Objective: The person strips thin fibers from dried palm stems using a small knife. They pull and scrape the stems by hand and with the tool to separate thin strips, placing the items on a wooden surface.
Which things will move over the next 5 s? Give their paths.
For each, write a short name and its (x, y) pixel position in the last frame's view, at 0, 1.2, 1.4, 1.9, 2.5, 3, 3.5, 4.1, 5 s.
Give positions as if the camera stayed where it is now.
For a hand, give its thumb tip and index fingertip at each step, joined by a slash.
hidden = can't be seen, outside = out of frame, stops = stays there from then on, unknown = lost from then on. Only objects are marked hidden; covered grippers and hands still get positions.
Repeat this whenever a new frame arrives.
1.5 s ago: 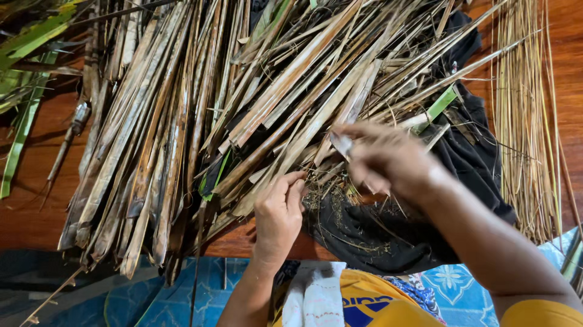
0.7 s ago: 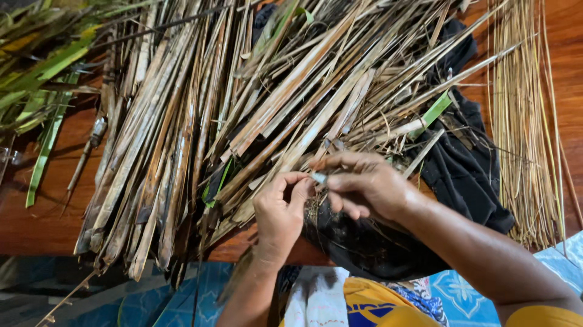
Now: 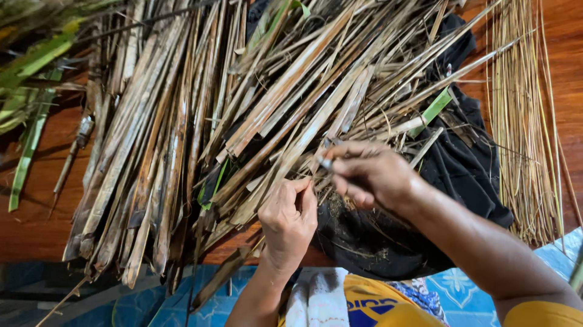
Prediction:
small knife: (328, 165) (411, 156) (391, 170) (317, 177) (340, 143) (315, 168) (317, 163) (402, 178) (320, 169)
thin dried palm stem with leaf end: (312, 178) (265, 216) (262, 214) (273, 194) (292, 192) (304, 169) (305, 171) (298, 184) (309, 177)
left hand: (310, 180)/(309, 185) (252, 221)/(254, 222) (251, 211)/(252, 214) (264, 194)/(264, 199) (286, 201)/(284, 192) (303, 172)/(305, 173) (298, 174)/(303, 174) (287, 190)/(295, 190) (306, 180)/(311, 184)
right hand: (336, 163)/(323, 161) (394, 102)/(388, 98) (368, 120)/(354, 105) (323, 180)/(305, 172) (347, 143)/(334, 137) (320, 171)/(311, 164) (324, 164)/(317, 157) (376, 115)/(366, 99) (329, 171)/(315, 167)

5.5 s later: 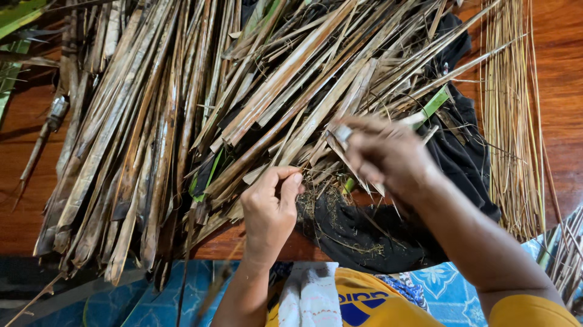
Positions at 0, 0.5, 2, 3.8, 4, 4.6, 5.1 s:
small knife: (346, 136) (340, 146) (320, 164) (455, 141) (488, 144) (316, 209) (363, 166)
thin dried palm stem with leaf end: (302, 170) (309, 175) (308, 157) (163, 187) (203, 169) (271, 169) (274, 185)
left hand: (292, 172)/(301, 173) (305, 183)/(310, 183) (299, 156)/(303, 160) (130, 177)/(139, 183) (195, 168)/(203, 171) (267, 170)/(268, 173) (259, 192)/(260, 201)
right hand: (354, 136)/(339, 123) (349, 146)/(336, 139) (328, 168)/(314, 152) (458, 67)/(463, 48) (359, 140)/(331, 121) (289, 170)/(274, 155) (341, 99)/(322, 89)

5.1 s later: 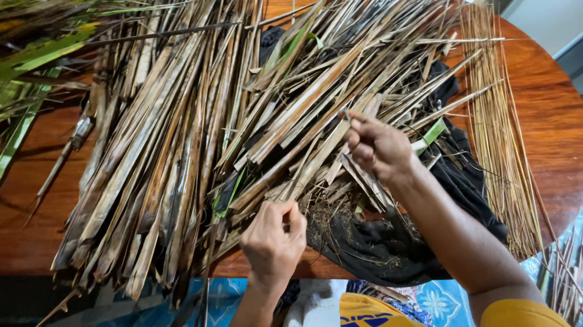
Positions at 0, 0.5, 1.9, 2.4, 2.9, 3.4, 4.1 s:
small knife: (378, 182) (387, 155) (377, 170) (409, 133) (334, 218) (432, 157) (385, 196)
thin dried palm stem with leaf end: (299, 196) (288, 206) (279, 197) (278, 212) (298, 202) (327, 198) (319, 177)
left hand: (289, 200)/(290, 208) (270, 219)/(269, 228) (257, 224)/(257, 226) (256, 227)/(257, 235) (292, 213)/(290, 218) (310, 213)/(315, 211) (309, 184)/(311, 181)
right hand: (358, 122)/(341, 113) (387, 88)/(373, 79) (361, 108)/(347, 88) (387, 59)/(379, 47) (315, 190)/(304, 190) (420, 95)/(407, 85) (357, 168)/(339, 161)

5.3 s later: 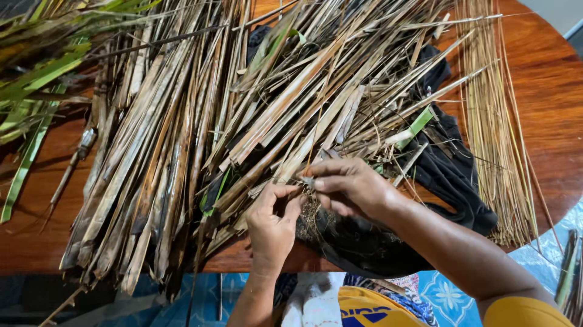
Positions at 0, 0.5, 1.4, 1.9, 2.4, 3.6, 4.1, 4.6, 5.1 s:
small knife: (312, 183) (374, 173) (470, 139) (375, 180) (356, 190) (349, 179) (350, 182) (357, 182) (350, 197)
thin dried palm stem with leaf end: (302, 183) (287, 194) (71, 253) (210, 188) (235, 183) (313, 149) (311, 171) (273, 170) (301, 179)
left hand: (303, 195)/(296, 192) (276, 212)/(280, 206) (81, 245)/(62, 258) (223, 187)/(197, 186) (272, 160)/(247, 172) (307, 155)/(307, 152) (301, 175)/(305, 173) (264, 177)/(267, 176) (295, 182)/(296, 183)
right hand: (317, 184)/(302, 178) (347, 130)/(330, 115) (477, 68)/(477, 55) (350, 139)/(334, 136) (339, 162)/(320, 143) (335, 166)/(319, 145) (336, 154)/(326, 143) (336, 158)/(326, 147) (326, 172)/(310, 157)

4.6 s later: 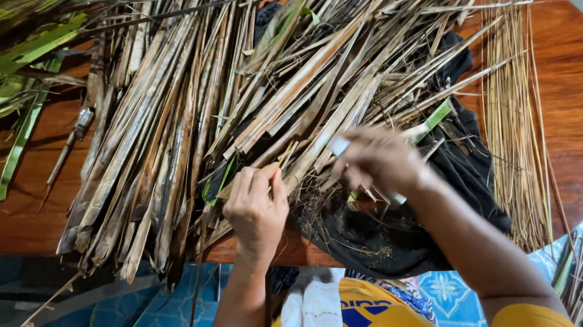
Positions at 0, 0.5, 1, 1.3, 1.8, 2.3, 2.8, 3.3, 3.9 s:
small knife: (373, 177) (365, 193) (392, 167) (440, 144) (361, 184) (379, 177) (350, 159) (371, 164) (436, 147)
thin dried palm stem with leaf end: (284, 162) (314, 172) (315, 179) (264, 174) (308, 154) (328, 164) (328, 169) (327, 169) (316, 181)
left hand: (274, 168)/(278, 167) (308, 176)/(309, 176) (307, 186)/(307, 184) (256, 185)/(255, 189) (301, 162)/(301, 161) (320, 171)/(323, 176) (321, 180)/(326, 183) (318, 185)/(322, 190) (288, 218)/(295, 224)
right hand: (353, 151)/(341, 138) (340, 165)/(323, 148) (383, 122)/(366, 107) (436, 87)/(430, 69) (341, 164)/(324, 148) (349, 153)/(346, 154) (353, 160)/(343, 154) (353, 147)/(344, 140) (423, 87)/(408, 76)

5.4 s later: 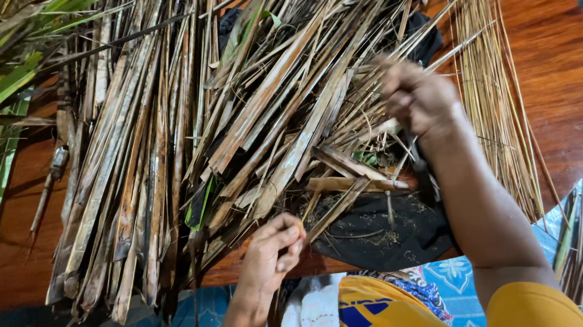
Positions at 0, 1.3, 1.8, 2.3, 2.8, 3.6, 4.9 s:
small knife: (414, 150) (358, 176) (359, 174) (361, 162) (382, 156) (331, 204) (364, 180)
thin dried palm stem with leaf end: (305, 213) (304, 174) (306, 163) (316, 169) (308, 189) (297, 180) (292, 180)
left hand: (297, 231)/(301, 235) (298, 191)/(307, 192) (303, 180)/(307, 186) (306, 190)/(310, 197) (296, 217)/(301, 223) (292, 196)/(296, 201) (283, 205)/(290, 208)
right hand: (392, 69)/(377, 62) (335, 155)/(321, 143) (333, 156)/(317, 146) (334, 139)/(327, 147) (349, 110)/(334, 115) (304, 184)/(289, 180) (328, 141)/(313, 136)

